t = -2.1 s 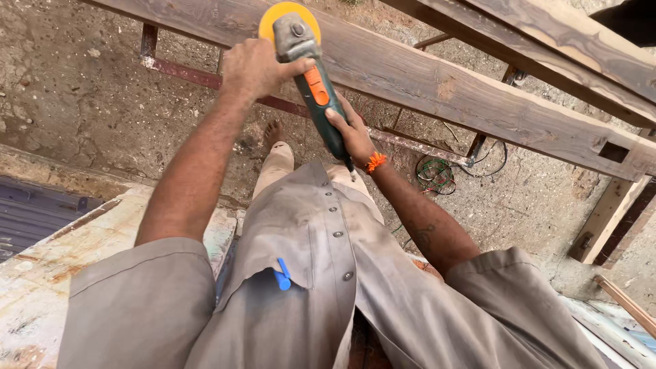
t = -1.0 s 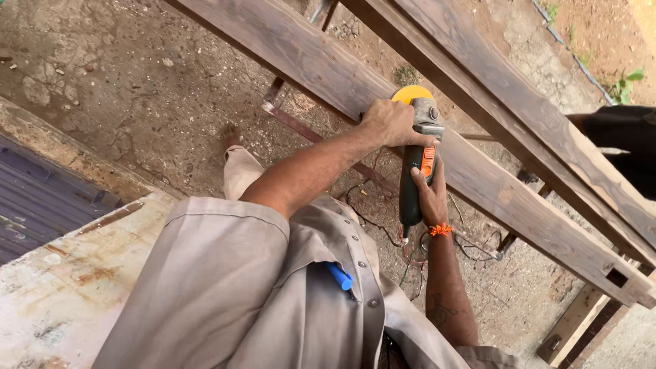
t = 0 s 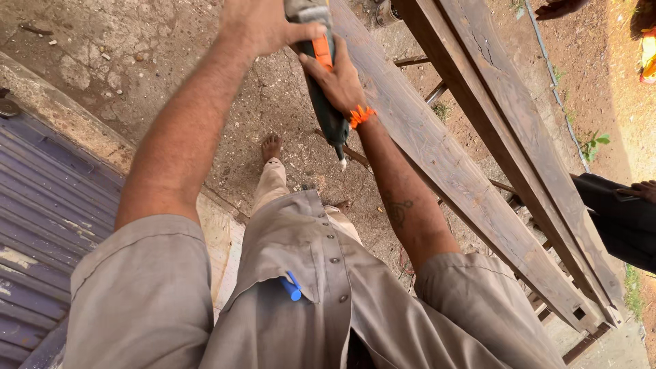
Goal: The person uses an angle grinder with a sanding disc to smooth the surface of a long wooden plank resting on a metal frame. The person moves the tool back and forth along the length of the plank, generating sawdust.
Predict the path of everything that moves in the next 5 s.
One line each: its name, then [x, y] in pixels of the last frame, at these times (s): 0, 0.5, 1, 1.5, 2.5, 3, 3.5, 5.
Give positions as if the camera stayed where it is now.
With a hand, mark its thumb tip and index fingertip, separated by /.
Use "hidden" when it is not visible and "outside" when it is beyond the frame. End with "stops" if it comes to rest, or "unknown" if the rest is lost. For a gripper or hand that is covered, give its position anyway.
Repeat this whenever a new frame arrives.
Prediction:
green angle grinder with yellow sanding disc: [318, 53] [358, 126] [314, 108] [454, 261] [533, 338] [478, 348] [509, 356] [439, 199]
long wooden plank with mortise and tenon ends: [395, 103] [395, 103] [395, 103] [395, 103] [402, 127] [426, 169] [423, 117] [416, 104]
left hand: [320, 36]/[277, 10] [363, 124]/[323, 113] [319, 122]/[297, 83] [451, 276]/[441, 237] [418, 169]/[422, 165] [495, 220]/[519, 208] [475, 175]/[460, 169] [453, 200]/[424, 173]
right hand: [304, 58]/[330, 36] [343, 145]/[377, 115] [308, 137]/[343, 91] [434, 269]/[468, 261] [545, 343]/[532, 331] [485, 353]/[474, 335] [555, 349]/[542, 333] [427, 208]/[450, 191]

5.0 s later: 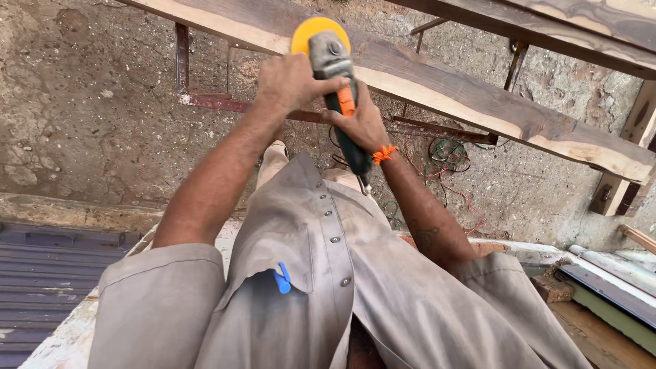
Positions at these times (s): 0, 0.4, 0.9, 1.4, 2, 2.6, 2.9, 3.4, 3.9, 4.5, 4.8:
green angle grinder with yellow sanding disc: [339, 98] [354, 86] [355, 95] outside [156, 34] outside outside [364, 100] [289, 89] [35, 0] [227, 88]
left hand: [346, 88]/[305, 84] [358, 70]/[315, 66] [367, 88]/[336, 64] outside [145, 9]/[122, 8] outside outside [378, 86]/[342, 62] [297, 78]/[260, 62] outside [224, 72]/[190, 79]
right hand: [328, 116]/[352, 83] [364, 121]/[371, 96] [356, 127]/[356, 111] [55, 6]/outside [173, 62]/[178, 43] [27, 4]/outside [66, 26]/outside [364, 130]/[374, 114] [295, 124]/[307, 103] [69, 38]/[85, 6] [242, 126]/[255, 99]

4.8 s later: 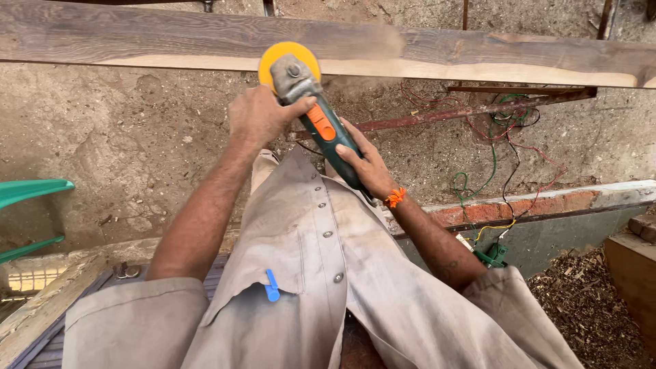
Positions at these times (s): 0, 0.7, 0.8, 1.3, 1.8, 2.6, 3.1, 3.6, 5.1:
green angle grinder with yellow sanding disc: [316, 118] [296, 86] [244, 76] [84, 48] [109, 64] [269, 89] [490, 111] [313, 84] [301, 70]
left hand: [314, 105]/[280, 117] [294, 69]/[256, 74] [235, 58]/[202, 73] [75, 48]/[60, 72] [86, 50]/[84, 71] [265, 72]/[226, 79] [514, 98]/[461, 81] [309, 71]/[274, 84] [295, 55]/[258, 66]
right hand: [339, 150]/[341, 121] [318, 111]/[317, 88] [272, 103]/[271, 79] [119, 68]/[127, 44] [134, 78]/[140, 58] [291, 115]/[293, 87] [495, 140]/[488, 126] [335, 112]/[334, 87] [328, 93]/[323, 87]

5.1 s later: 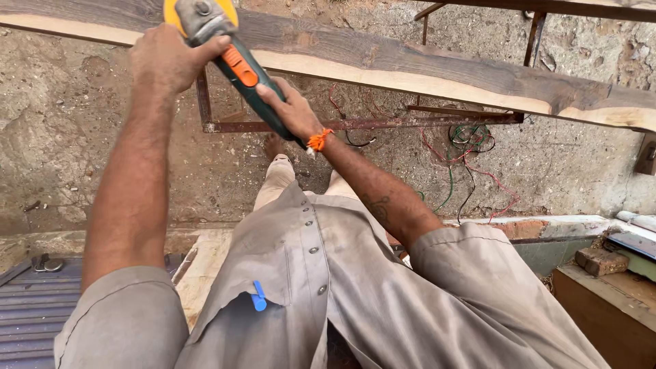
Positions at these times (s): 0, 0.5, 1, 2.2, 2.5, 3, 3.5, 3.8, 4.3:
green angle grinder with yellow sanding disc: [236, 64] [358, 91] [548, 114] [397, 92] [261, 49] [409, 114] [574, 156] [507, 129] [426, 94]
left hand: [227, 47]/[190, 58] [359, 77]/[315, 81] [575, 104]/[521, 86] [404, 77]/[355, 89] [246, 29]/[214, 58] [408, 102]/[361, 114] [602, 150]/[548, 129] [525, 121]/[473, 113] [429, 80]/[386, 81]
right hand: [263, 89]/[264, 83] [382, 125]/[377, 100] [553, 146]/[526, 139] [424, 113]/[410, 100] [299, 72]/[291, 46] [440, 150]/[433, 118] [573, 185]/[554, 175] [516, 162]/[507, 142] [447, 131]/[443, 103]

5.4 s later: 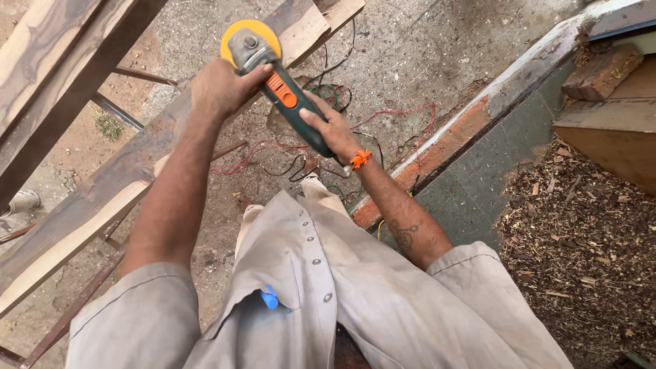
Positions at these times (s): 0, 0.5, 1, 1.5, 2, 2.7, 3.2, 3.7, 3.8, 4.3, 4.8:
green angle grinder with yellow sanding disc: [279, 88] [225, 127] [169, 145] [281, 58] [146, 196] [341, 73] [173, 195] [239, 113] [297, 73] [299, 64] [162, 198]
left hand: [270, 72]/[234, 91] [213, 120]/[185, 139] [148, 138]/[147, 155] [276, 37]/[236, 52] [130, 192]/[126, 219] [336, 60]/[298, 63] [163, 193]/[147, 214] [225, 104]/[204, 129] [289, 57]/[255, 77] [295, 45]/[255, 57] [146, 196]/[137, 219]
right hand: [303, 113]/[306, 93] [251, 152]/[253, 129] [199, 164]/[199, 138] [312, 72]/[304, 64] [173, 201]/[173, 181] [369, 89]/[360, 98] [205, 204]/[202, 185] [271, 129]/[268, 112] [326, 91]/[322, 81] [328, 83]/[319, 79] [193, 203]/[189, 184]

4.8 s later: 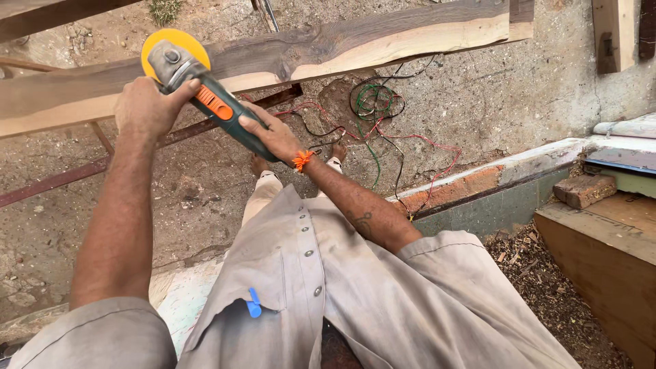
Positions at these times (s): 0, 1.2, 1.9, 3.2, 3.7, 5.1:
green angle grinder with yellow sanding disc: [210, 99] [213, 100] [487, 57] [343, 79] [202, 82] [138, 96]
left hand: [199, 88]/[167, 107] [202, 89]/[177, 106] [502, 40]/[452, 29] [350, 64]/[302, 64] [191, 65]/[165, 89] [118, 82]/[96, 109]
right hand: [242, 120]/[240, 103] [240, 130]/[246, 106] [495, 91]/[484, 82] [364, 111]/[362, 94] [228, 107]/[236, 81] [164, 123]/[167, 90]

